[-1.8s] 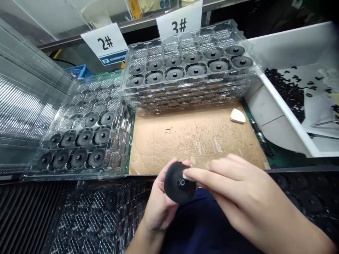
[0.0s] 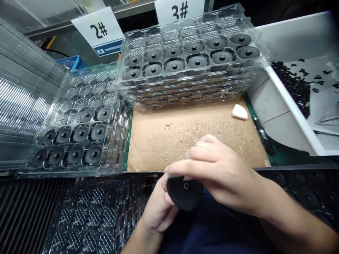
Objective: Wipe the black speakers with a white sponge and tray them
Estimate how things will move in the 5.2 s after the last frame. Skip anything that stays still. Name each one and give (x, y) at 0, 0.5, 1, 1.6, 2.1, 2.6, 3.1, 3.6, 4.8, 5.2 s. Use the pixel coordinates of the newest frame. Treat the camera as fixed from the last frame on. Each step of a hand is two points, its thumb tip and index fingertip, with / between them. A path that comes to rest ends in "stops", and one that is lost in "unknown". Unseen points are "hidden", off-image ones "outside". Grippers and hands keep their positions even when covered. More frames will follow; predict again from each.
black speaker: (185, 188) (182, 181) (168, 169) (176, 176) (184, 184) (180, 172) (180, 168) (166, 163) (172, 190) (90, 203)
white wedge sponge: (200, 169) (199, 162) (172, 191) (177, 164) (182, 155) (209, 161) (221, 159) (208, 146) stops
left hand: (192, 194)/(191, 174) (180, 188)/(180, 160) (173, 180)/(167, 154) unknown
right hand: (183, 179)/(165, 181) (201, 158)/(192, 153) (183, 188)/(166, 180) (193, 181)/(175, 174) (187, 159)/(175, 153) (202, 164)/(192, 153) (220, 157)/(213, 147) (206, 146)/(199, 142) (178, 193)/(180, 198) (190, 168)/(192, 168)

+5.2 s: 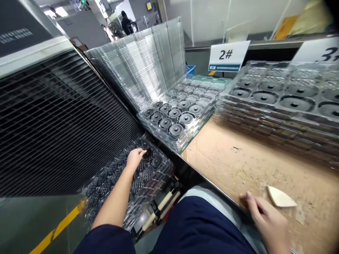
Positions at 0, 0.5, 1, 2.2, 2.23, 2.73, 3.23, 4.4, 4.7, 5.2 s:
white wedge sponge: (280, 198) (280, 198) (280, 198) (280, 198) (280, 198) (279, 195) (287, 196) (300, 201) stops
left hand: (147, 150)/(146, 147) (145, 161)/(142, 156) (164, 167)/(163, 161) (211, 153)/(220, 153) (213, 152)/(221, 152) (218, 154)/(226, 156) (218, 155)/(226, 158) (221, 162)/(224, 170) (222, 165)/(225, 172) (270, 235)/(286, 203)
right hand: (246, 196)/(242, 200) (244, 198)/(240, 201) (244, 199)/(241, 200) (271, 190)/(290, 183) (269, 189)/(286, 181) (275, 193)/(288, 184) (286, 196)/(301, 188) unknown

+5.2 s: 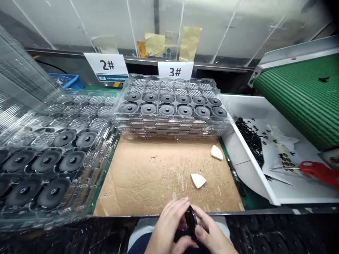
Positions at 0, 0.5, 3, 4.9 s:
white wedge sponge: (198, 181) (199, 180) (180, 195) (192, 201)
black speaker: (191, 222) (157, 195) (173, 231) (171, 250)
left hand: (194, 244)/(190, 205) (149, 197)/(154, 182) (177, 236)/(179, 204) outside/(173, 214)
right hand: (197, 228)/(175, 204) (199, 183)/(195, 174) (187, 201)/(173, 197) (191, 201)/(182, 194)

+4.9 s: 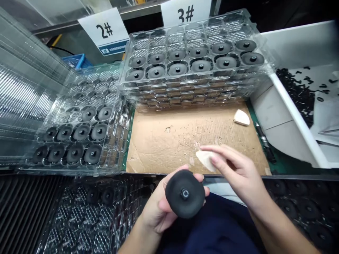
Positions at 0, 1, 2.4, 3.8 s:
white wedge sponge: (207, 159) (196, 172) hidden (173, 172)
black speaker: (185, 193) (185, 188) (188, 195) (174, 193)
left hand: (166, 206)/(187, 168) (174, 200)/(188, 166) (179, 196)/(192, 178) (159, 206)/(176, 172)
right hand: (207, 160)/(196, 154) (201, 172)/(184, 172) (197, 179)/(179, 182) (187, 175)/(172, 172)

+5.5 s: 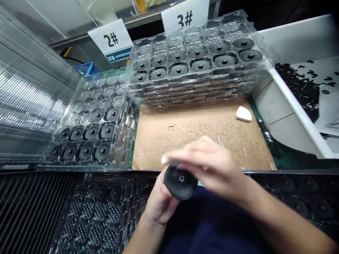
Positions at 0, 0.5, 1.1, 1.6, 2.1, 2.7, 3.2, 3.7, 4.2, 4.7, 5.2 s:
white wedge sponge: (169, 161) (202, 150) (198, 174) (171, 168) (206, 198) (175, 190) (196, 176) (198, 153) (198, 141) stops
black speaker: (181, 180) (179, 177) (181, 179) (180, 183) (183, 182) (178, 174) (182, 176) (184, 190) (171, 177) (174, 173) (171, 187)
left hand: (169, 189)/(180, 159) (167, 183)/(181, 157) (173, 190)/(180, 159) (173, 190)/(182, 159) (174, 196)/(183, 161) (178, 185)/(178, 158) (174, 187)/(179, 158) (179, 185)/(192, 166) (153, 176)/(178, 158) (187, 191)/(150, 151) (182, 206)/(170, 160)
right hand: (185, 162)/(169, 161) (203, 156)/(192, 149) (203, 172)/(186, 174) (200, 176)/(181, 173) (203, 191)/(190, 189) (184, 190)/(167, 183) (201, 177)/(185, 173) (183, 170)/(168, 171) (201, 143)/(198, 135) (198, 158)/(193, 157) (179, 191)/(174, 183)

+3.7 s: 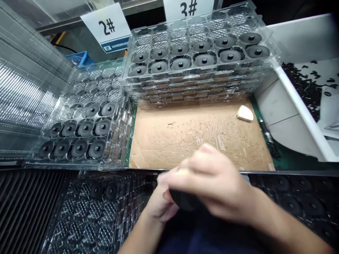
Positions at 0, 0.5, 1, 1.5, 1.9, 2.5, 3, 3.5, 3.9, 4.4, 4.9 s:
white wedge sponge: (198, 153) (198, 141) stops
black speaker: (185, 194) (171, 179) (175, 175) (171, 190) (176, 199) (201, 192) (138, 143) (61, 107) (64, 121) (73, 112) (73, 112)
left hand: (181, 190)/(193, 167) (152, 179)/(179, 159) (187, 193)/(149, 152) (183, 210)/(170, 160) (188, 231)/(168, 152) (200, 200)/(198, 186) (132, 147)/(140, 156) (60, 106)/(57, 108) (70, 121)/(63, 117) (67, 211)/(69, 215) (146, 167)/(152, 163)
right hand: (187, 174)/(169, 174) (202, 142)/(198, 134) (199, 159)/(193, 157) (180, 195)/(174, 185) (183, 208)/(183, 202) (234, 141)/(230, 133) (194, 122)/(186, 127) (197, 120)/(190, 123) (198, 117)/(190, 121) (192, 122)/(185, 125) (169, 138)/(169, 127)

